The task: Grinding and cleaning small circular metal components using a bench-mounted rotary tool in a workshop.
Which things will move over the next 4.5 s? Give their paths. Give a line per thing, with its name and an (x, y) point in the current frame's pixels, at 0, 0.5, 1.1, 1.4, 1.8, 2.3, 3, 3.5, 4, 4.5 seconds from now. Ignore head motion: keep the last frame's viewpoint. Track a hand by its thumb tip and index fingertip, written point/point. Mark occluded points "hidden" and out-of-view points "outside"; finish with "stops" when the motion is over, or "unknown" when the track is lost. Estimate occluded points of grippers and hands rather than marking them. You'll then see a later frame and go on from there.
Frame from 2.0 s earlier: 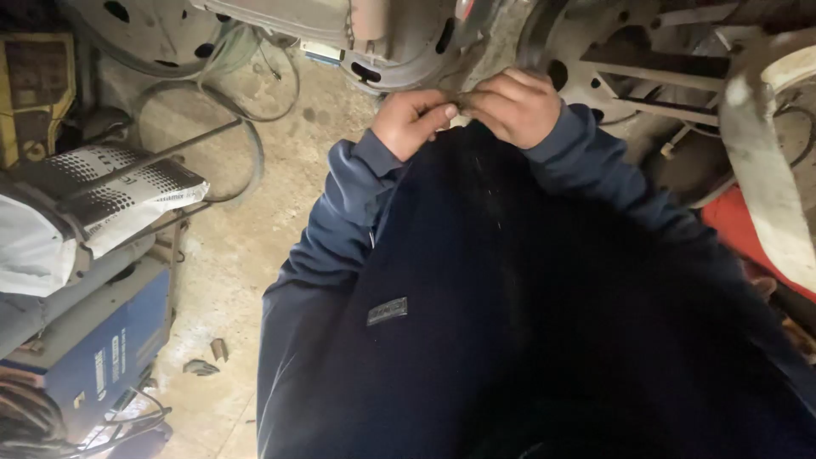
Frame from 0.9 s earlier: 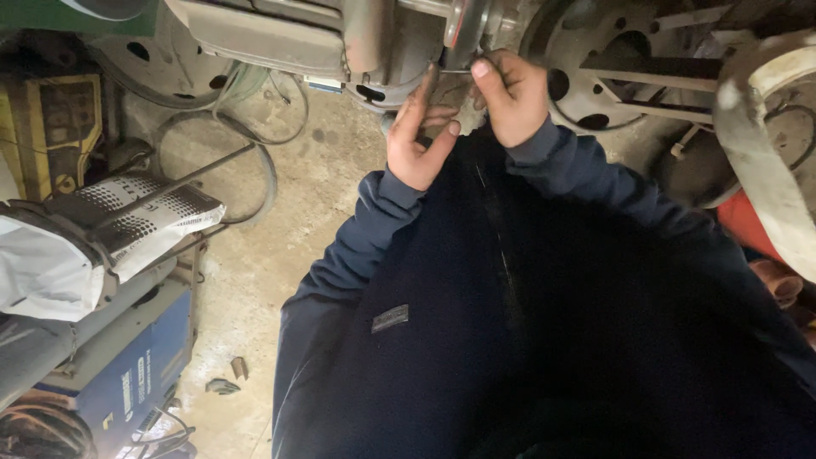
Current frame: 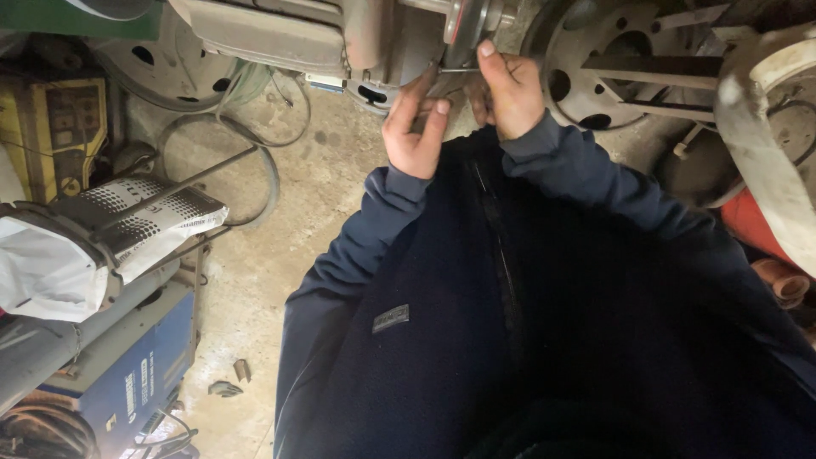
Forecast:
thin metal bolt: (458, 70) (447, 86) (450, 69) (454, 66) (451, 67) (435, 87) (453, 83) (458, 83) (462, 80) (452, 81)
left hand: (443, 105)/(431, 70) (428, 90)/(424, 77) (440, 99)/(423, 64) (445, 104)/(428, 64) (440, 102)/(423, 64) (430, 102)/(421, 75) (446, 92)/(457, 88) (450, 90)/(458, 87) (457, 87)/(452, 98) (452, 94)/(461, 90)
right hand: (490, 46)/(475, 93) (463, 98)/(469, 87) (467, 73)/(473, 68) (479, 58)/(475, 86) (482, 55)/(470, 78) (448, 106)/(448, 116) (465, 93)/(469, 81) (465, 90)/(468, 84) (472, 92)/(476, 115) (466, 94)/(466, 116)

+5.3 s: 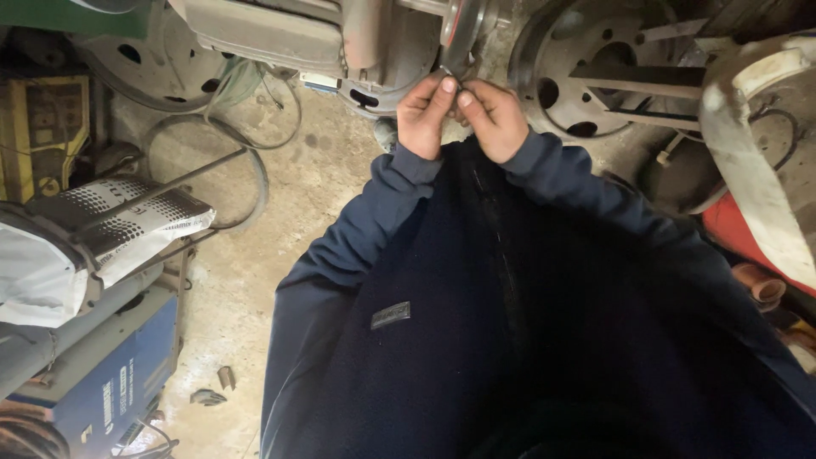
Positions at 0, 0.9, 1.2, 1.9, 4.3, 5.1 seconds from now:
thin metal bolt: (451, 75) (457, 77) (471, 98) (548, 163) (593, 231) (598, 217)
left hand: (449, 85)/(458, 88) (457, 91)/(461, 87) (469, 107)/(471, 96) (531, 163)/(535, 164) (598, 223)/(593, 231) (601, 213)/(594, 225)
right hand: (461, 96)/(456, 106) (459, 101)/(459, 107) (466, 110)/(465, 101) (566, 183)/(579, 178) outside (748, 104)/(761, 82)

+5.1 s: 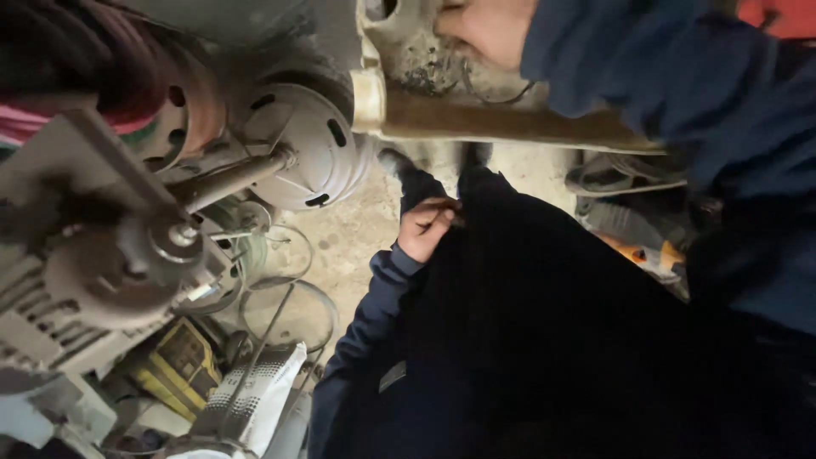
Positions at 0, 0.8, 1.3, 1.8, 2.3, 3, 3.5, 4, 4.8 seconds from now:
small round metal piece: hidden hidden (467, 263) (349, 292) (295, 269) (266, 214) (259, 216) (255, 219) (275, 225)
left hand: (451, 212)/(456, 222) (457, 215)/(459, 202) (457, 262)/(458, 254) (351, 298)/(350, 288) (296, 276)/(293, 269) (283, 227)/(271, 209) (273, 226)/(265, 205) (271, 229)/(264, 207) (279, 231)/(272, 218)
right hand: (463, 54)/(455, 31) (555, 166)/(556, 141) (468, 267)/(464, 256) (351, 297)/(344, 293) (300, 271)/(292, 264) (267, 216)/(276, 219) (259, 218)/(273, 221) (252, 224)/(267, 226) (275, 229)/(279, 225)

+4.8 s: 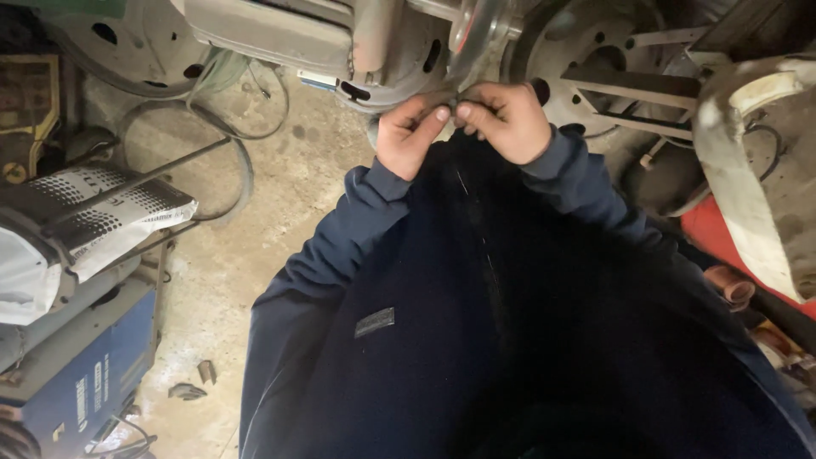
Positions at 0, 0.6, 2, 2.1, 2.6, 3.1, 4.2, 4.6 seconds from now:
small round metal piece: (453, 105) (450, 90) (457, 81) (453, 89) (450, 87) (452, 81) (457, 76) (459, 74)
left hand: (444, 113)/(449, 94) (439, 98)/(449, 89) (444, 102)/(448, 84) (444, 100)/(448, 84) (440, 92)/(448, 83) (442, 84)/(451, 84) stops
right hand: (460, 109)/(459, 109) (459, 95)/(464, 84) (467, 83)/(466, 90) (463, 90)/(465, 94) (459, 96)/(465, 81) (462, 83)/(469, 74) (468, 73)/(467, 86) (471, 72)/(468, 84)

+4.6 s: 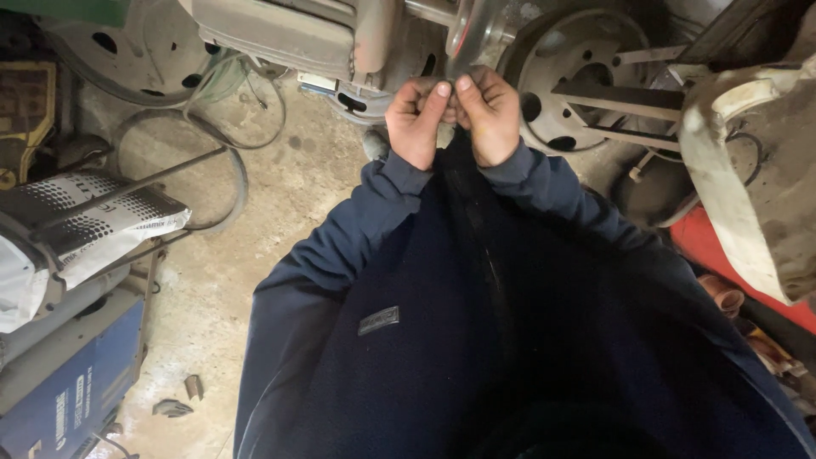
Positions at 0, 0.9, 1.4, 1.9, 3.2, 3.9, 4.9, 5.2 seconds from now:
small round metal piece: (453, 82) (453, 83) (442, 97) (444, 111) (451, 80) (447, 98) (455, 85) (452, 83)
left hand: (441, 89)/(444, 89) (442, 91)/(444, 91) (430, 101)/(439, 93) (432, 110)/(437, 106) (444, 120)/(435, 81) (441, 108)/(434, 92) (446, 110)/(439, 83) (444, 108)/(437, 81)
right hand: (465, 79)/(462, 91) (465, 78)/(457, 91) (448, 104)/(458, 97) (449, 117)/(448, 99) (460, 79)/(458, 90) (454, 98)/(456, 97) (464, 86)/(457, 88) (461, 83)/(457, 90)

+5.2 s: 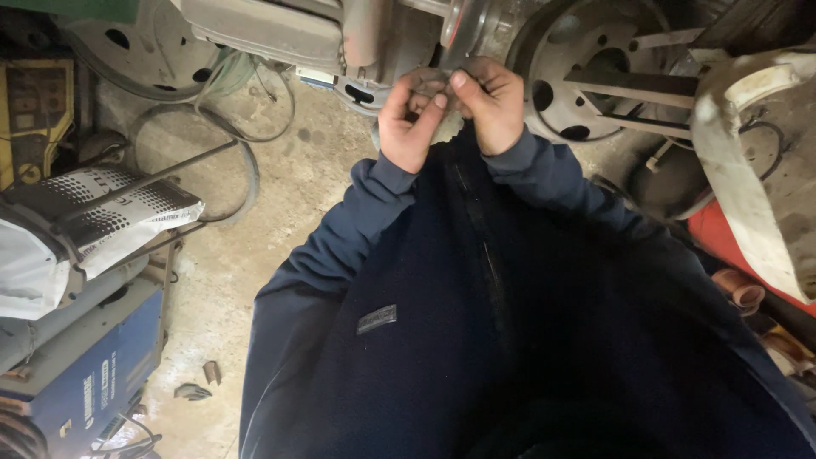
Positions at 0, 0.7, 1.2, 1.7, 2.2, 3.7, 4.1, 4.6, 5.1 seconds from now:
small round metal piece: (450, 75) (453, 73) (449, 86) (447, 94) (445, 87) (449, 75) (443, 76) (445, 74) (476, 108)
left hand: (442, 101)/(435, 73) (447, 96)/(437, 70) (442, 98)/(436, 80) (442, 100)/(435, 80) (438, 97)/(434, 76) (439, 105)/(431, 77) (440, 88)/(439, 71) (441, 85)/(441, 77) (471, 122)/(476, 99)
right hand: (458, 75)/(455, 82) (461, 69)/(460, 85) (459, 84)/(458, 95) (453, 99)/(454, 84) (453, 94)/(453, 81) (457, 72)/(451, 89) (453, 76)/(445, 82) (456, 73)/(446, 81) (485, 110)/(477, 124)

